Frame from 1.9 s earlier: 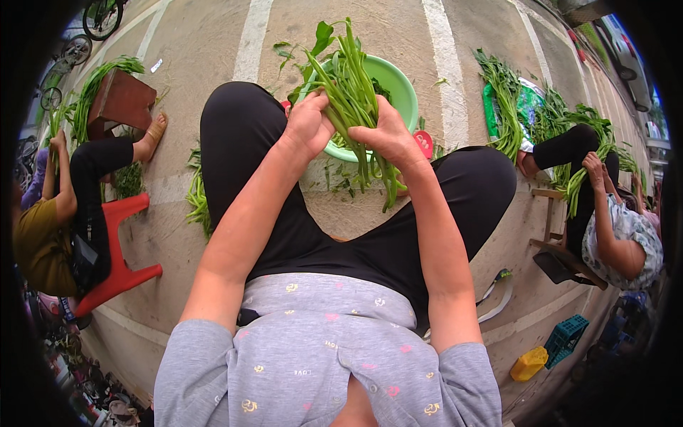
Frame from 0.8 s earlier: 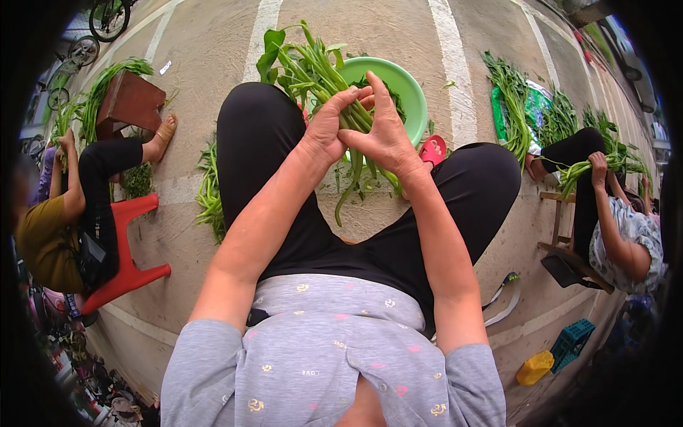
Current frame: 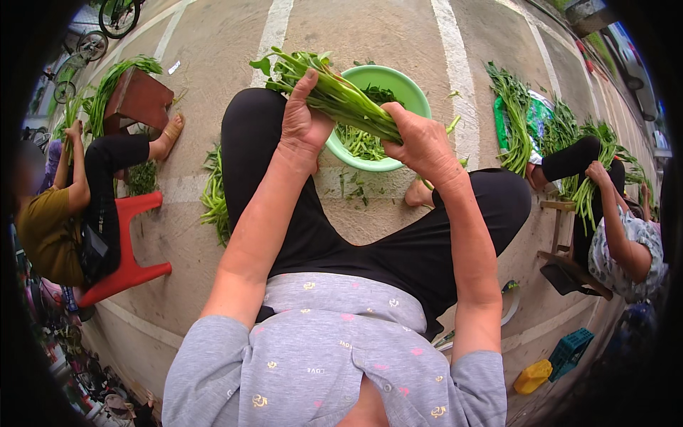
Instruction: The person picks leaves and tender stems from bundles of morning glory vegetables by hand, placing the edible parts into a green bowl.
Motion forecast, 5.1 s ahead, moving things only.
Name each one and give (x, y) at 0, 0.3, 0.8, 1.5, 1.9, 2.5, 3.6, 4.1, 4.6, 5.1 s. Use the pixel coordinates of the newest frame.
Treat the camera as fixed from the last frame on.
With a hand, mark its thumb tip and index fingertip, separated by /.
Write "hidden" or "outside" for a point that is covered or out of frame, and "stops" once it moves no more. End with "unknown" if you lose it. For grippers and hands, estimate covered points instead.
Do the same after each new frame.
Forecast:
bunch of morning glory stems: (352, 104) (385, 84) (537, 155) (550, 203) (487, 240) (464, 237) (457, 234) (465, 236) (478, 237) (498, 240)
left hand: (312, 70)/(324, 69) (292, 65)/(301, 54) (292, 69)/(298, 60) (305, 75)/(313, 65) (309, 77)/(317, 66) (315, 78)/(324, 68) (312, 80)/(320, 69) (203, 83)/(199, 70) (213, 196)/(206, 189) (250, 204)/(232, 181)
right hand: (389, 139)/(387, 112) (450, 115)/(442, 85) (537, 164)/(547, 153) (542, 217)/(554, 217) (497, 233)/(496, 238) (459, 234)/(453, 238) (444, 234)/(441, 245) (498, 186)/(496, 188) (457, 112)/(448, 89) (398, 153)/(399, 138)

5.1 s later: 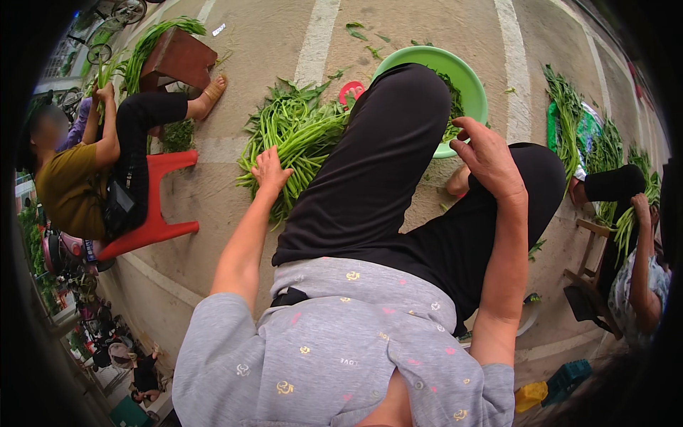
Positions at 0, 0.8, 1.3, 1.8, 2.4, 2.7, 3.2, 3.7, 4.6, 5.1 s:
bunch of morning glory stems: (301, 139) (300, 145) (294, 133) (269, 119) (178, 45) (200, 11) outside (282, 15) (300, 26) (314, 20)
left hand: (290, 171)/(274, 146) (284, 169)/(280, 159) (268, 163)/(268, 151) (241, 148)/(242, 136) (188, 64)/(183, 61) outside outside outside (275, 6)/(285, 6) (281, 5)/(293, 3)

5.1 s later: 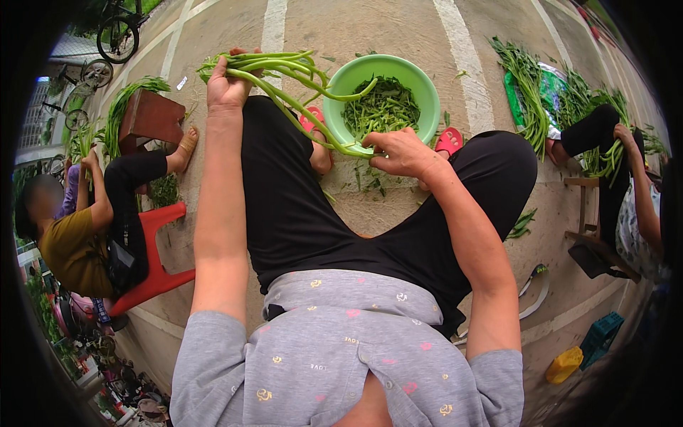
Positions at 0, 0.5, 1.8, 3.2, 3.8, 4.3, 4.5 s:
bunch of morning glory stems: (248, 65) (246, 66) (243, 73) (245, 81) (244, 80) (272, 72) (289, 68)
right hand: (376, 163)/(372, 148) (356, 168)/(364, 165) (382, 131)/(374, 124) (423, 117)/(432, 115) (435, 115)/(431, 115) (384, 112)/(381, 92) (365, 111)/(361, 99)

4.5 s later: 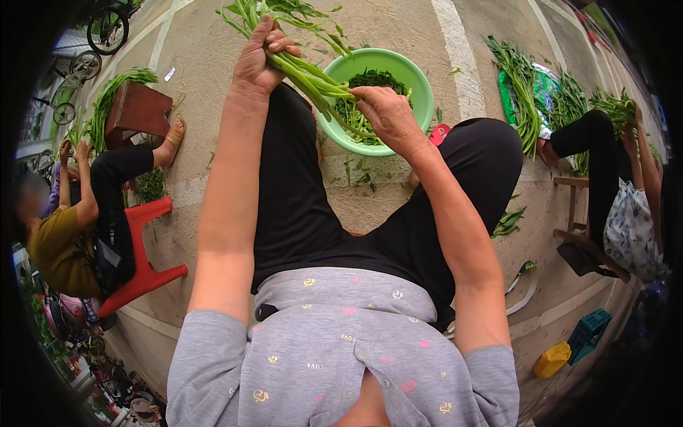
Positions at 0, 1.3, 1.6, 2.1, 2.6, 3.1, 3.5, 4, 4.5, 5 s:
bunch of morning glory stems: (283, 59) (278, 56) (269, 58) (343, 77) (333, 71) (330, 62) (335, 60) (328, 58) (335, 61) (307, 55)
left hand: (264, 17)/(267, 28) (255, 20)/(260, 35) (276, 31)/(287, 36) (360, 105)/(363, 100) (356, 91)/(359, 90) (354, 86)/(352, 86) (358, 81)/(357, 81) (350, 79)/(350, 77) (355, 86)/(354, 80) (335, 69)/(333, 63)
right hand: (359, 106)/(356, 93) (425, 75)/(421, 75) (394, 75)/(391, 78) (364, 96)/(357, 83) (360, 99)/(362, 71) (359, 94)/(359, 90) (359, 91)/(362, 86) (356, 91)/(356, 84) (357, 93)/(360, 87) (368, 95)/(367, 87)

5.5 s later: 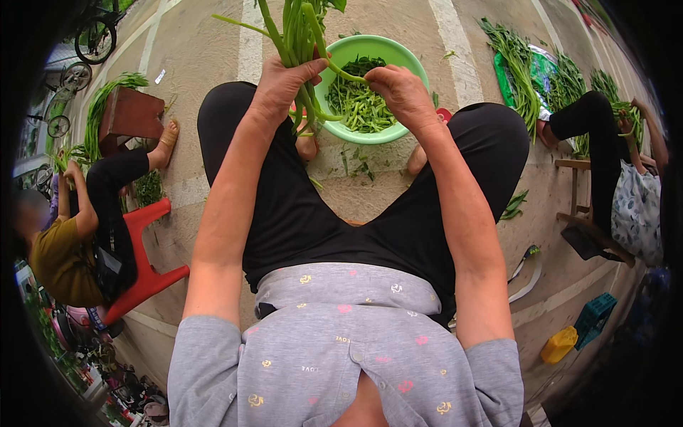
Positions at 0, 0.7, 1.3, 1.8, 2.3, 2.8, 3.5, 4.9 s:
right hand: (373, 84)/(371, 77) (379, 79)/(380, 77) (382, 71)/(378, 74) (389, 53)/(382, 57) (379, 80)/(376, 76) (392, 68)/(389, 71) (366, 74)/(364, 61) (386, 76)/(380, 82)

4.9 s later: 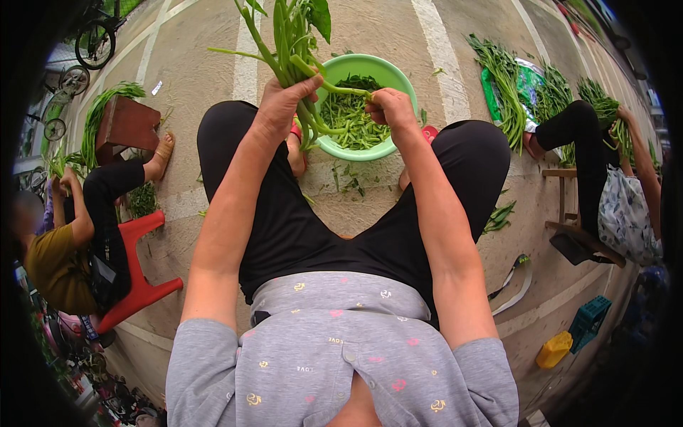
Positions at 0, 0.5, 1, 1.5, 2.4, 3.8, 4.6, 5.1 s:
bunch of morning glory stems: (296, 66) (280, 63) (294, 66) (296, 67) (298, 66) (295, 67) (309, 71) (303, 64)
left hand: (319, 79)/(317, 72) (308, 68)/(304, 63) (320, 78)/(318, 71) (321, 81)/(320, 71) (329, 77)/(331, 74) (322, 77)/(320, 76) (335, 83)/(332, 79) (327, 79)/(324, 74)
right hand: (375, 95)/(369, 101) (386, 87)/(384, 89) (356, 99)/(353, 92) (353, 108)/(350, 103) (370, 95)/(365, 100) (342, 105)/(339, 100) (358, 99)/(355, 102) (349, 108)/(346, 104)

